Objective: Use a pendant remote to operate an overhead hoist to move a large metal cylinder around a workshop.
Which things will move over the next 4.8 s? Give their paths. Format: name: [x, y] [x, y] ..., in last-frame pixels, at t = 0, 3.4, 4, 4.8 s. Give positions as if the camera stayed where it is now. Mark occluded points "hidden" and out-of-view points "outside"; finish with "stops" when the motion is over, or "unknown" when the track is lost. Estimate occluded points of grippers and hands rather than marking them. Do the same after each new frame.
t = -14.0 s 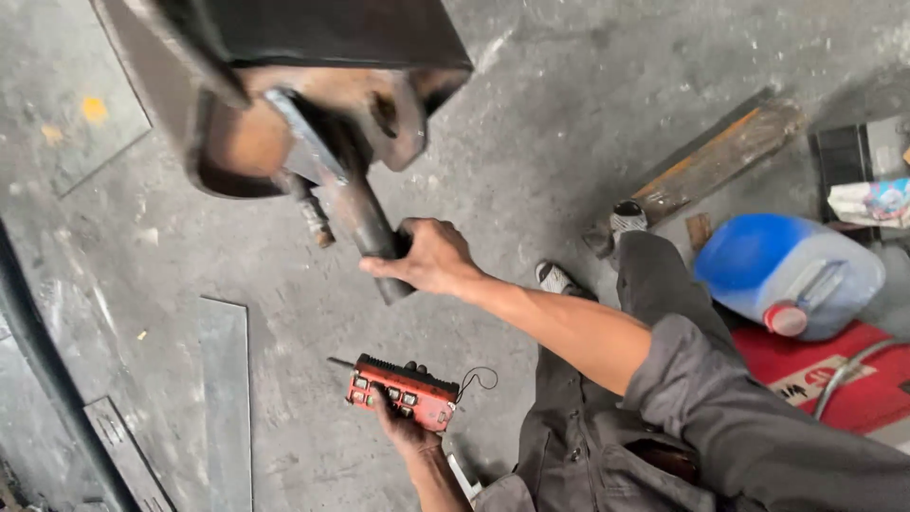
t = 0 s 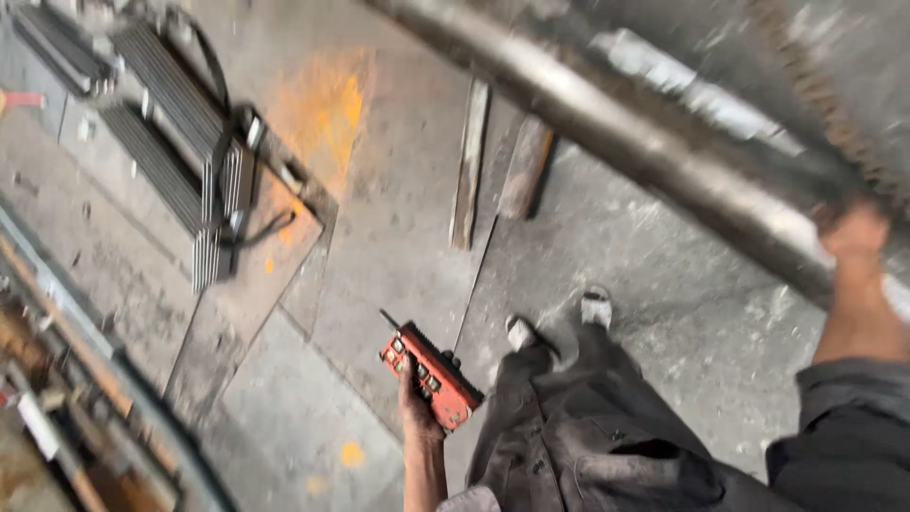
red pendant remote: [429, 377] hidden [503, 435] [334, 346]
lifting chain with hooks: [825, 102] outside [523, 104] outside

